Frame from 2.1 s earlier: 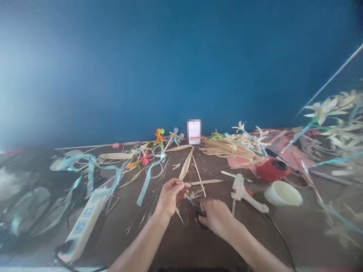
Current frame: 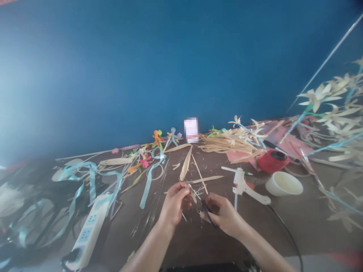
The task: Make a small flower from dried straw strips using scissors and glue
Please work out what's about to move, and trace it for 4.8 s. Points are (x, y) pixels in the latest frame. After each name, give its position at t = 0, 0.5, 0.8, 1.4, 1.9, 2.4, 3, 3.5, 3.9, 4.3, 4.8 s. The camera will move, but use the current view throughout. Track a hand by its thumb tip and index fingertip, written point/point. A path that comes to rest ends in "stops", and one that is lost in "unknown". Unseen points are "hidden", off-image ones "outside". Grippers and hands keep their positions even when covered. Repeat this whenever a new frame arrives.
black-handled scissors: (204, 207) (206, 207) (209, 206) (210, 206) (211, 205) (212, 205) (216, 205) stops
right hand: (203, 214)/(210, 212) (202, 214)/(211, 213) (204, 212)/(212, 212) (209, 212)/(214, 213) (210, 211)/(214, 213) (211, 212)/(215, 212) (214, 213)/(220, 211) (214, 214)/(220, 211) (214, 212)/(219, 209) stops

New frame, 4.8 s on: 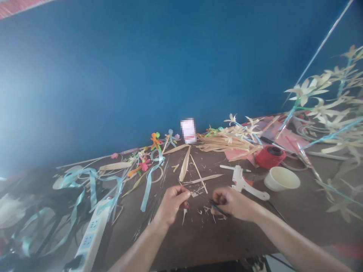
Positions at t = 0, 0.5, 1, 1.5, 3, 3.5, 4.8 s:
black-handled scissors: (214, 206) (200, 207) (197, 214) stops
small folded straw piece: (192, 194) (180, 183) (183, 182) (186, 181) (192, 194) (195, 196) (193, 197)
thin wooden stick: (199, 174) (199, 174) (198, 174) (202, 150) (188, 191) (195, 192) (186, 198)
left hand: (190, 193)/(189, 197) (181, 184)/(181, 182) (183, 182)/(183, 182) (185, 182)/(184, 182) (193, 193)/(195, 199) (194, 199)/(194, 204) (192, 200)/(195, 203)
right hand: (212, 211)/(220, 208) (211, 217)/(210, 212) (198, 172)/(200, 171) (204, 153)/(203, 154) (194, 189)/(198, 203) (203, 188)/(208, 202) (193, 195)/(203, 205)

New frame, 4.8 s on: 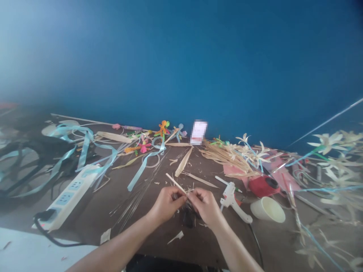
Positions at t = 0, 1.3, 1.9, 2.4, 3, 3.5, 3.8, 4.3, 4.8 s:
black-handled scissors: (188, 214) (188, 214) (188, 214) (188, 214) (188, 214) (188, 214) (188, 214) (194, 205) (193, 207)
small folded straw piece: (188, 194) (186, 198) (186, 184) (185, 192) (185, 189) (183, 181) (178, 178) stops
thin wooden stick: (185, 193) (192, 191) (186, 185) (188, 195) (210, 183) (200, 183) (200, 169) (205, 163) (205, 163)
left hand: (187, 196)/(188, 200) (189, 201)/(187, 200) (184, 183)/(182, 187) (187, 190)/(185, 196) (181, 187)/(178, 189) (185, 184)/(183, 182) (180, 179)/(179, 179) stops
right hand: (189, 193)/(195, 205) (190, 206)/(192, 209) (187, 185)/(186, 199) (190, 189)/(191, 207) (208, 184)/(203, 182) (192, 185)/(192, 189) (198, 179)/(200, 169) (193, 208)/(196, 204) (198, 218)/(196, 212)

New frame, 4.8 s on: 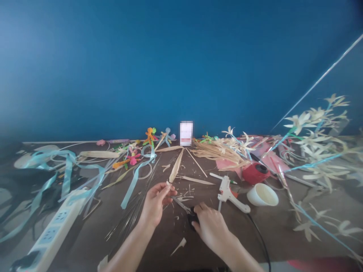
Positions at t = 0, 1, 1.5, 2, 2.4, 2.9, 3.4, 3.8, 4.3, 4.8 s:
black-handled scissors: (189, 212) (194, 216) (194, 216) (194, 216) (195, 213) (194, 212) (196, 211) (203, 219) stops
small folded straw piece: (169, 184) (174, 190) (175, 190) (175, 191) (168, 180) (175, 163) hidden hidden hidden hidden
long dried straw strip: (197, 181) (197, 181) (197, 181) (197, 181) (197, 181) (197, 181) (194, 168) (188, 171) (188, 182) (183, 185)
left hand: (170, 187)/(170, 187) (175, 190)/(176, 194) (177, 192)/(178, 194) (177, 192)/(177, 195) (169, 182)/(170, 185) (176, 165)/(177, 164) (188, 173)/(190, 172) (188, 182)/(189, 184) (186, 190)/(186, 194) (187, 189)/(186, 193)
right hand: (198, 221)/(196, 216) (194, 217)/(197, 219) (194, 217)/(197, 221) (194, 217)/(197, 222) (200, 217)/(201, 217) (201, 220)/(201, 216) (201, 219)/(202, 212) (196, 191)/(196, 188) (189, 193)/(193, 197) (188, 199)/(192, 203)

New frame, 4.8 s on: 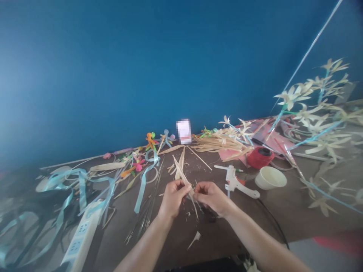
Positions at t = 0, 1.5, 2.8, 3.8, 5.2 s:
black-handled scissors: (208, 212) hidden (206, 203) (203, 213) (208, 216)
long dried straw strip: (186, 182) (189, 190) (172, 184) (172, 183) (177, 184)
left hand: (191, 185)/(191, 189) (185, 181)/(187, 179) (176, 185)/(178, 184) (173, 181)/(175, 183) (178, 182)/(183, 186)
right hand: (193, 194)/(198, 197) (193, 205)/(199, 208) (213, 210)/(213, 208) (208, 221)/(214, 219) (209, 222)/(217, 221)

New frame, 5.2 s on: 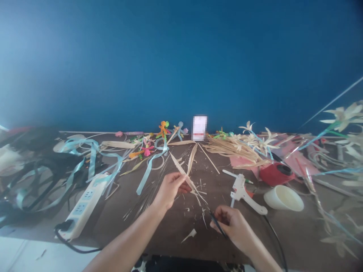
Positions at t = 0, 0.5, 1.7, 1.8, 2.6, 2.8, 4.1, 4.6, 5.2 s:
black-handled scissors: (213, 217) (213, 217) (212, 215) (212, 214) (210, 212) (210, 212) (209, 204) (208, 213) hidden
left hand: (187, 175)/(190, 180) (188, 176)/(191, 181) (188, 175)/(191, 178) (188, 175)/(192, 179) (189, 176)/(193, 179) (189, 175)/(193, 179) (192, 176)/(193, 176) (194, 180)/(194, 180) (192, 180)/(194, 179)
right hand: (210, 222)/(218, 223) (209, 221)/(218, 224) (208, 221)/(217, 224) (208, 221)/(216, 223) (206, 218)/(214, 220) (206, 218)/(214, 221) (215, 209)/(215, 208) (200, 189)/(199, 193) (200, 193)/(196, 193)

